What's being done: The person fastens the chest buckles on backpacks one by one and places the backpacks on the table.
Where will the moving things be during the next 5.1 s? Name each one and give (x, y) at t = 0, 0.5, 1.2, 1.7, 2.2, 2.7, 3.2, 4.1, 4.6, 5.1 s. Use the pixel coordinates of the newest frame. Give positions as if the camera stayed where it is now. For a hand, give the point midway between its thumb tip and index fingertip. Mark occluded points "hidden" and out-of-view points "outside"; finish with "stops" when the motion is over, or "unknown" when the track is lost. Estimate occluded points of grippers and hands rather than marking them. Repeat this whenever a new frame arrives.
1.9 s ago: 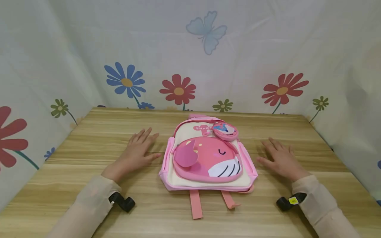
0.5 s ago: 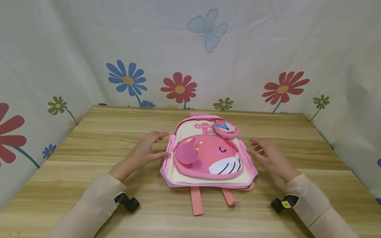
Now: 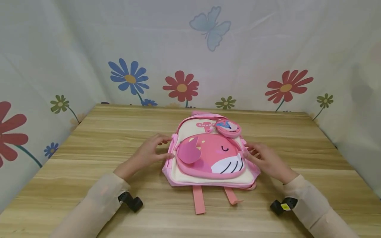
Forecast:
pink whale backpack: (210, 152) (210, 152) (210, 152) (211, 152) (210, 151) (207, 149) (204, 147) (194, 143) (191, 140) (189, 137)
left hand: (171, 147) (171, 147) (172, 146) (172, 144) (172, 139) (171, 130) (172, 125) (176, 118) (177, 111) (181, 106)
right hand: (238, 150) (237, 153) (237, 155) (236, 153) (235, 154) (232, 154) (229, 154) (217, 153) (209, 153) (203, 155)

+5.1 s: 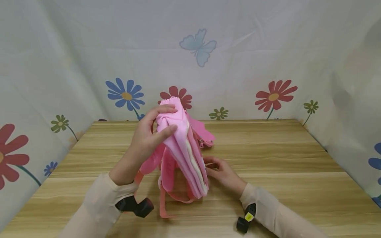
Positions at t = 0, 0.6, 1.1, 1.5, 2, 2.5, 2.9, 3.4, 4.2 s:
pink whale backpack: (183, 147) (188, 144) (192, 143) (196, 143) (203, 141) (205, 140) (205, 140) (207, 138) (209, 139)
left hand: (173, 118) (184, 117) (188, 113) (194, 107) (200, 103) (199, 102) (188, 111) (179, 127) (185, 147)
right hand: (198, 163) (208, 156) (225, 125) (214, 105) (196, 106) (196, 107) (198, 107) (202, 106) (205, 107)

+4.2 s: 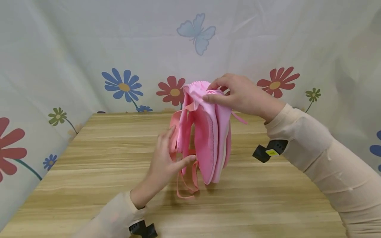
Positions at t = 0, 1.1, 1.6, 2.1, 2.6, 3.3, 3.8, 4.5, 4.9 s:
pink whale backpack: (207, 130) (212, 129) (219, 129) (224, 129) (228, 131) (219, 139) (213, 145) (210, 150) (210, 151)
left hand: (183, 139) (204, 148) (205, 150) (208, 151) (209, 154) (200, 158) (196, 161) (197, 163) (195, 158)
right hand: (203, 98) (209, 98) (222, 97) (236, 99) (247, 105) (248, 126) (247, 145) (247, 158) (248, 149)

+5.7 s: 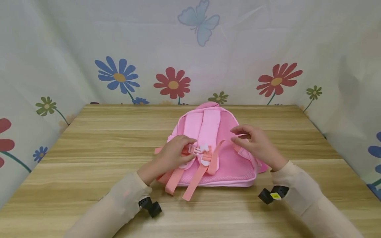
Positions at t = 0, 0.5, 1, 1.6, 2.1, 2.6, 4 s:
right hand: (227, 135) (210, 138) (203, 146) (199, 147) (200, 140) (200, 146) (197, 153)

